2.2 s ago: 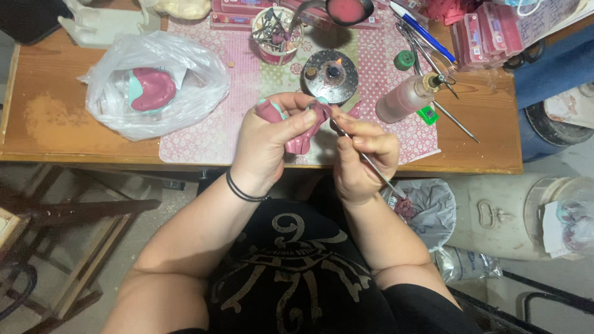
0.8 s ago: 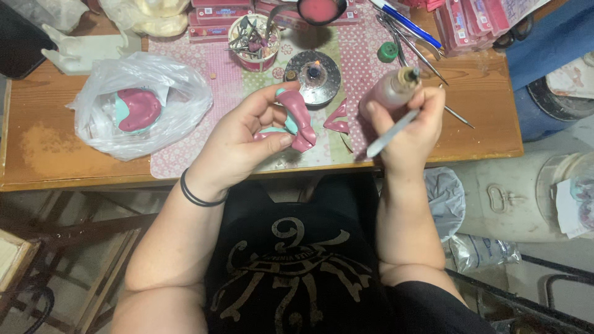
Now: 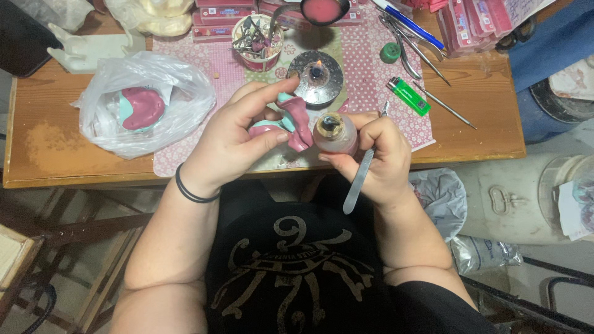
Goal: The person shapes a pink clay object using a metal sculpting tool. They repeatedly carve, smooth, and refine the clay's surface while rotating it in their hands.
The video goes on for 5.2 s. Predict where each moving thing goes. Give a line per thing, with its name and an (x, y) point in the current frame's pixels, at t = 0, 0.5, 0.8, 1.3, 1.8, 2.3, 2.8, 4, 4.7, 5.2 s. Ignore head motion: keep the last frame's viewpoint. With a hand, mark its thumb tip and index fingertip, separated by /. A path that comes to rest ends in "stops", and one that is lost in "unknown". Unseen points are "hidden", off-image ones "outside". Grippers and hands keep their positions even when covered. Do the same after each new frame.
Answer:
metal sculpting knife: (365, 167) (369, 171) (419, 131) (440, 138) (346, 140) (350, 137) (345, 147) (344, 151) (346, 152) (351, 153)
plastic alcohol torch bottle: (336, 135) (342, 138) (407, 93) (403, 85) stops
left hand: (289, 134)/(292, 82) (292, 130)/(296, 87) (289, 118)/(297, 99) (295, 107)/(300, 92) (300, 119)/(305, 98) (298, 118)/(305, 99) (298, 121)/(304, 102) (297, 125)/(305, 103) (294, 118)/(296, 99) (296, 121)/(300, 101)
right hand: (322, 154)/(366, 148) (330, 156)/(371, 153) (389, 106)/(434, 110) (472, 164)/(429, 118) (315, 125)/(326, 117) (323, 124)/(332, 117) (312, 132)/(329, 138) (309, 135)/(326, 142) (318, 136)/(333, 144) (324, 139)/(341, 145)

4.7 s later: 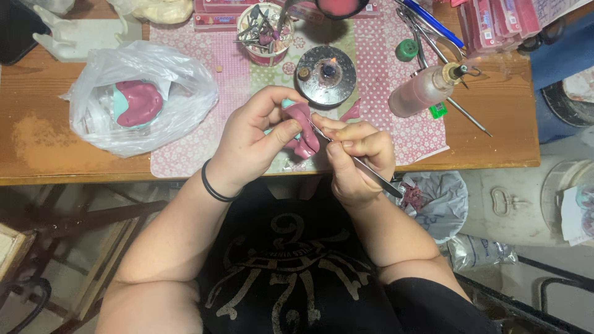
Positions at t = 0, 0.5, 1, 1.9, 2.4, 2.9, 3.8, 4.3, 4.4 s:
teal dental cast with pink wax: (300, 128) (301, 130) (301, 129) (305, 142) (306, 152) (307, 159) (300, 151) stops
metal sculpting knife: (357, 161) (364, 163) (372, 161) (355, 158) (365, 160) (386, 159) (382, 169) stops
thin pink wax strip: hidden hidden hidden hidden (316, 132) (349, 122) (365, 114) stops
left hand: (303, 123)/(306, 102) (306, 127)/(311, 105) (307, 127)/(312, 106) (309, 131)/(317, 117) (312, 147)/(323, 137) (313, 151)/(322, 142) (306, 156)/(323, 125) stops
right hand: (329, 143)/(344, 152) (335, 147)/(352, 154) (342, 146)/(361, 151) (317, 124)/(341, 145) (323, 131)/(351, 152) (354, 117)/(377, 149) (345, 170)/(342, 155) (330, 177)/(350, 173) (329, 178)/(349, 173)

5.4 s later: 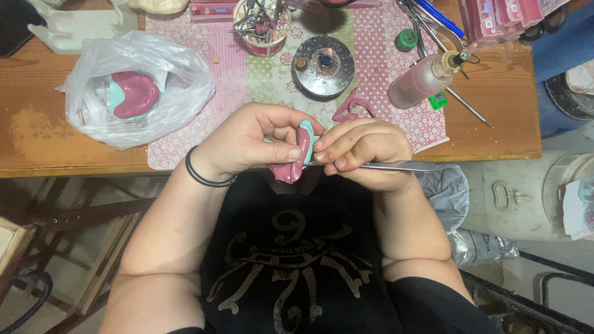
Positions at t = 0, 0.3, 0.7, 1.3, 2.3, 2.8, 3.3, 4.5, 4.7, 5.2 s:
teal dental cast with pink wax: (296, 153) (297, 154) (297, 153) (300, 149) (294, 114) (287, 101) (285, 112) (293, 126) (294, 118) (295, 117)
metal sculpting knife: (376, 165) (375, 165) (377, 164) (379, 166) (458, 125) (415, 142) (354, 165) (499, 137) (432, 186) (348, 169)
plastic alcohol torch bottle: (421, 81) (421, 81) (421, 81) (421, 81) (421, 81) (401, 106) (331, 132) (425, 83) stops
left hand: (305, 157)/(323, 128) (307, 159)/(324, 130) (307, 157)/(323, 129) (308, 152)/(321, 128) (302, 119)/(300, 86) (280, 98)/(281, 68) (262, 104)/(280, 74) (302, 123)/(298, 104) (300, 114)/(294, 90) (306, 114)/(299, 94)
right hand: (320, 171)/(337, 170) (320, 171)/(339, 172) (320, 166)/(337, 169) (323, 164)/(338, 170) (438, 89)/(470, 95) (383, 123)/(429, 118) (316, 148)/(361, 147) (492, 142)/(498, 118) (431, 146)/(400, 118) (309, 132)/(318, 137)

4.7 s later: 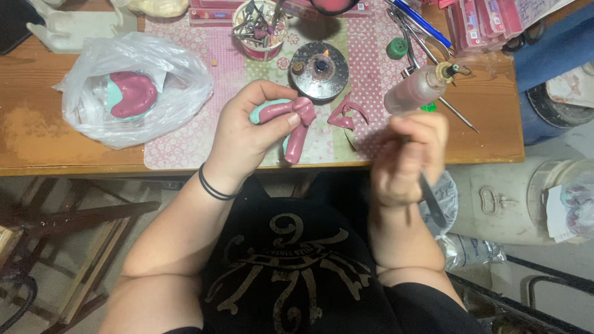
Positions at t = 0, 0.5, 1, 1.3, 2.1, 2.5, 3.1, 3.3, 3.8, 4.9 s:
teal dental cast with pink wax: (292, 121) (293, 120) (292, 120) (292, 118) (293, 123) (296, 130) (294, 131) (297, 132) (291, 129) (310, 129)
metal sculpting knife: (425, 186) (345, 169) (331, 170) (327, 169) (341, 172) (386, 155) (335, 154) (384, 161) (518, 212) (403, 159)
plastic alcohol torch bottle: (416, 90) (416, 90) (416, 90) (416, 90) (416, 90) (416, 90) (416, 90) (416, 90) (416, 90) (384, 130)
left hand: (299, 117)/(293, 93) (303, 117)/(297, 98) (300, 119)/(296, 98) (298, 118)/(294, 98) (301, 122)/(299, 101) (311, 134)/(312, 114) (304, 133)/(306, 112) (306, 137)/(308, 115) (298, 128)/(295, 102) (292, 105)/(307, 86)
right hand: (424, 147)/(395, 121) (307, 133)/(316, 139) (300, 133)/(307, 144) (299, 131)/(305, 143) (307, 133)/(312, 148) (336, 138)/(336, 138) (304, 126)/(327, 146) (356, 109)/(391, 130) (517, 191)/(544, 200) (360, 137)/(405, 143)

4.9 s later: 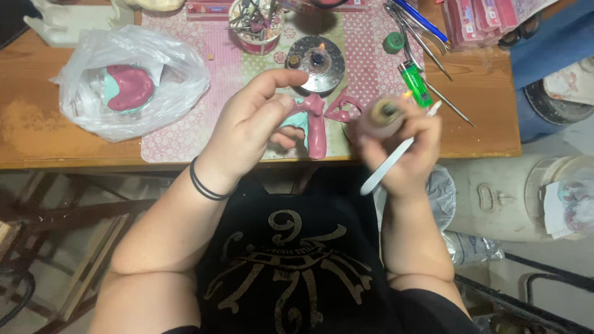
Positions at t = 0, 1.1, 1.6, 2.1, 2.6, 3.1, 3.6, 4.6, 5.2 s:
teal dental cast with pink wax: (306, 121) (302, 127) (302, 119) (302, 115) (292, 103) (291, 104) (291, 107) stops
metal sculpting knife: (399, 151) (416, 147) (451, 135) (356, 148) (322, 161) (320, 160) (327, 163) (345, 152) (323, 167)
plastic alcohol torch bottle: (380, 122) (395, 114) (413, 88) stops
left hand: (287, 97)/(303, 78) (307, 129)/(312, 92) (304, 120)/(308, 100) (303, 114)/(305, 96) (299, 110)/(301, 89) (298, 111)/(299, 91) (298, 112)/(300, 95) (301, 120)/(305, 101) (297, 114)/(301, 96)
right hand: (356, 130)/(401, 135) (382, 131)/(423, 134) (426, 105)/(469, 114) (325, 133)/(336, 119) (295, 132)/(307, 141) (296, 132)/(305, 141) (302, 132)/(308, 141) (311, 142)/(329, 144) (296, 136)/(305, 146)

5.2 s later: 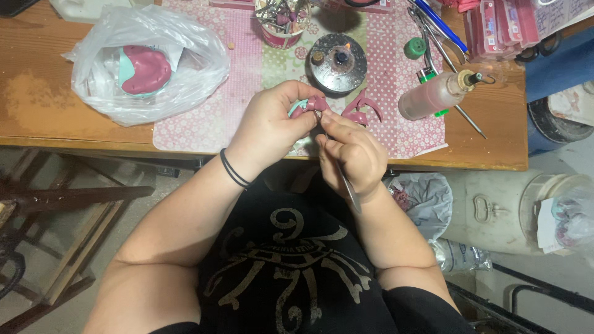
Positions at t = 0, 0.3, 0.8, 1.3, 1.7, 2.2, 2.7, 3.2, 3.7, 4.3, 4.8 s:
teal dental cast with pink wax: (309, 108) (309, 108) (311, 111) (313, 111) (308, 113) (316, 125) (314, 128) (316, 119) (319, 105) (334, 115) (337, 116)
metal sculpting knife: (342, 169) (337, 169) (350, 173) (355, 139) (347, 144) (387, 139) (486, 210) (471, 192) (418, 159) (372, 179) (378, 187)
plastic alcohol torch bottle: (433, 96) (433, 96) (433, 96) (433, 96) (433, 96) (433, 96) (433, 96) (433, 96) (420, 120) (370, 139) (375, 146)
small pink wax lump: hidden hidden hidden hidden hidden (349, 101) (478, 170) hidden hidden hidden hidden
left hand: (315, 113)/(320, 95) (315, 114)/(320, 96) (317, 116)/(322, 99) (320, 119)/(321, 100) (320, 121)/(324, 101) (320, 124)/(326, 103) (315, 132)/(320, 111) (318, 119)/(318, 100) (317, 115)/(312, 72) (338, 141)/(315, 65) (335, 145)/(311, 60)
right hand: (316, 136)/(324, 146) (315, 134)/(321, 146) (323, 138)/(328, 148) (321, 114)/(339, 117) (317, 114)/(344, 137) (353, 99)/(392, 111) (489, 170)/(516, 198) (485, 152)/(491, 173) (392, 124)/(432, 142) (348, 147)/(389, 162) (354, 151)/(392, 171)

